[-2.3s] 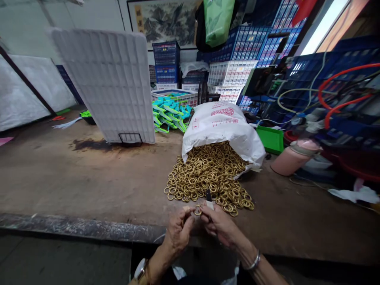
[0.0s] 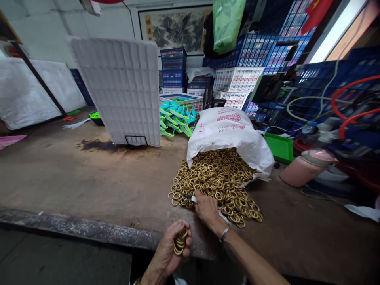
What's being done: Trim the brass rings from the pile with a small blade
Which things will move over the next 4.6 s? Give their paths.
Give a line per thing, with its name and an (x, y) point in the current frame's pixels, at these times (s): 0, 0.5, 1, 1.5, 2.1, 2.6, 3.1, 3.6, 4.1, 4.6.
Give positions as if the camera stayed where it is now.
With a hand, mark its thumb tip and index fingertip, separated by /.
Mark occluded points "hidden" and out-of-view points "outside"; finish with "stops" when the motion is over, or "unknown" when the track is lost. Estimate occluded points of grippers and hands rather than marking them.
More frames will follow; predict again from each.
small blade with white-wrapped handle: (192, 198) (213, 199) (205, 210) (202, 211) (198, 220) (205, 215) (199, 206) (210, 206) (209, 207) (207, 209)
bunch of brass rings: (180, 241) (186, 232) (180, 226) hidden hidden (180, 234) (178, 236) (180, 233) (181, 233) (180, 229)
brass ring: hidden hidden (193, 215) (193, 221) (192, 220) (195, 226) hidden hidden hidden hidden
brass ring: hidden hidden hidden hidden hidden hidden hidden (202, 208) (200, 217) (198, 223)
left hand: (183, 223)/(186, 226) (189, 212)/(190, 211) (192, 218)/(192, 225) (191, 219)/(192, 227) (189, 216)/(188, 224) (191, 225)/(191, 233) (182, 218)/(182, 222) (182, 217)/(185, 218) (184, 215)/(187, 216) (194, 222)/(196, 222)
right hand: (199, 202)/(196, 198) (202, 199)/(202, 202) (196, 209)/(196, 215) (194, 213)/(195, 220) (202, 228)/(194, 227) (210, 220)/(204, 218) (202, 208)/(201, 206) (207, 207)/(208, 212) (200, 213)/(199, 212) (197, 219)/(199, 219)

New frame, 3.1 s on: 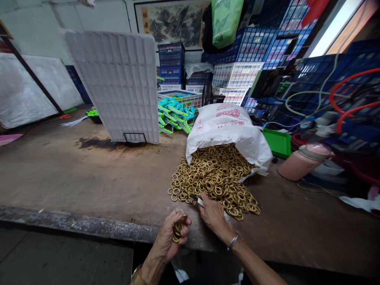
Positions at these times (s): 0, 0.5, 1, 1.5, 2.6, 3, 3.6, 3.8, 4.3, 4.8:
small blade with white-wrapped handle: (199, 201) (209, 201) (208, 201) (206, 203) (198, 216) (196, 219) (202, 202) (203, 202) (208, 209) (202, 208)
bunch of brass rings: (178, 230) (181, 226) (182, 226) (181, 223) hidden hidden (184, 234) (183, 230) (178, 219) hidden
brass ring: hidden (202, 202) (199, 211) (198, 217) (193, 217) (191, 221) hidden hidden hidden hidden
left hand: (182, 212)/(182, 216) (182, 211)/(185, 213) (184, 209)/(187, 211) (194, 216)/(196, 215) (192, 214)/(191, 221) (193, 216)/(191, 225) (187, 215)/(190, 219) (184, 212)/(189, 215) (191, 212)/(190, 211) (191, 214)/(192, 218)
right hand: (202, 203)/(200, 201) (206, 201)/(207, 206) (200, 207)/(199, 207) (197, 213)/(199, 213) (202, 220)/(197, 222) (206, 225)/(197, 220) (209, 205)/(204, 204) (210, 205)/(205, 203) (199, 211)/(201, 215) (195, 211)/(195, 214)

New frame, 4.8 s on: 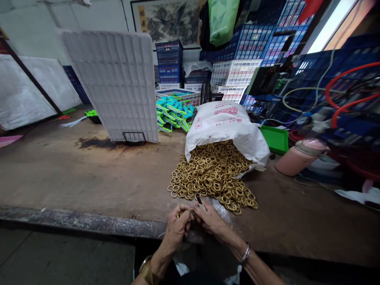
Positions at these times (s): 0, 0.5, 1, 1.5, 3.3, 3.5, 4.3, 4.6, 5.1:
small blade with white-wrapped handle: (201, 203) (201, 204) (201, 207) (195, 214) (209, 205) (219, 216) (221, 220) (221, 221) (218, 219)
brass ring: (192, 211) (192, 216) (191, 215) (190, 219) hidden hidden hidden hidden hidden
brass ring: hidden hidden hidden hidden hidden (210, 219) (212, 226) (210, 227) (207, 228)
right hand: (194, 206)/(194, 209) (195, 208)/(195, 212) (200, 211)/(198, 215) (204, 222)/(195, 218) (210, 212)/(207, 210) (213, 217)/(211, 220) (214, 221)/(214, 229) (213, 222)/(211, 228) (211, 220)/(211, 230)

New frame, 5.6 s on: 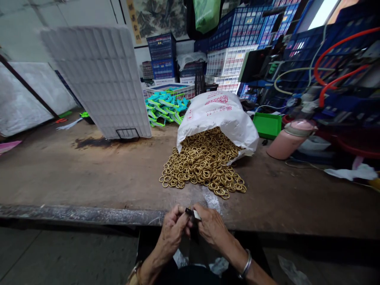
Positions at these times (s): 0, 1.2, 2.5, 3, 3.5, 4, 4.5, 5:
small blade with white-wrapped handle: (194, 214) (202, 199) (194, 209) (220, 192) (216, 193) (202, 197) (201, 202) (195, 210)
brass ring: hidden (193, 200) (189, 208) hidden hidden hidden hidden hidden
brass ring: hidden hidden hidden (210, 189) (208, 190) (193, 208) (193, 205) (190, 208)
left hand: (189, 213)/(188, 220) (188, 200)/(190, 201) (189, 204)/(188, 212) (189, 209)/(192, 215) (188, 204)/(189, 210) (192, 208)/(195, 212) (192, 204)/(193, 215) (191, 204)/(191, 211)
right hand: (201, 218)/(194, 216) (199, 200)/(198, 202) (202, 216)/(194, 210) (223, 195)/(221, 190) (215, 194)/(214, 194) (195, 201)/(195, 206) (194, 201)/(194, 208) (202, 216)/(196, 215)

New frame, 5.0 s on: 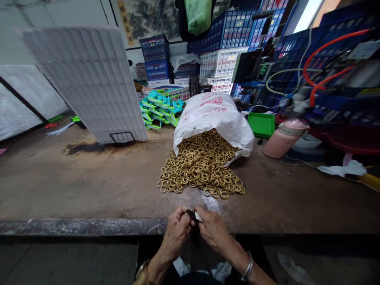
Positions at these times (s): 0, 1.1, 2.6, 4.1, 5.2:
small blade with white-wrapped handle: (195, 215) (225, 192) (199, 204) (205, 194) (195, 208)
bunch of brass rings: hidden (183, 232) hidden (176, 232) (176, 216)
left hand: (191, 210)/(190, 217) (189, 217)/(191, 214) (186, 213)/(189, 221) (180, 211)/(184, 213) (188, 211)/(187, 216)
right hand: (202, 221)/(196, 220) (226, 194)/(228, 189) (192, 206)/(193, 213) (210, 196)/(208, 194) (190, 209)/(192, 215)

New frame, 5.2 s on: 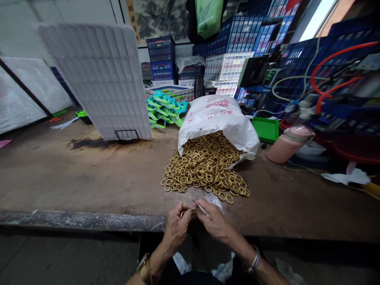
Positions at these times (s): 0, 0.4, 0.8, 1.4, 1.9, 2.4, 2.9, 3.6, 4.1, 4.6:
small blade with white-wrapped handle: (200, 207) (204, 201) (198, 205) (201, 200) (202, 197) (195, 205) (194, 208) (207, 189) (207, 194) (202, 196)
bunch of brass rings: (182, 215) (180, 217) (181, 217) (181, 217) hidden hidden hidden (181, 223) hidden hidden
left hand: (194, 210)/(193, 215) (193, 210)/(193, 216) (189, 214)/(192, 220) (190, 211)/(192, 213) (191, 202)/(192, 212) (191, 200)/(189, 207) (189, 204)/(190, 215) (184, 205)/(187, 211) (193, 206)/(194, 201) (193, 203)/(192, 210)
right hand: (195, 209)/(197, 214) (193, 204)/(193, 210) (192, 205)/(195, 212) (194, 201)/(195, 209) (196, 197)/(196, 206) (203, 214)/(195, 210) (203, 213)/(195, 208) (211, 192)/(210, 189) (200, 199)/(199, 199) (193, 199)/(195, 204)

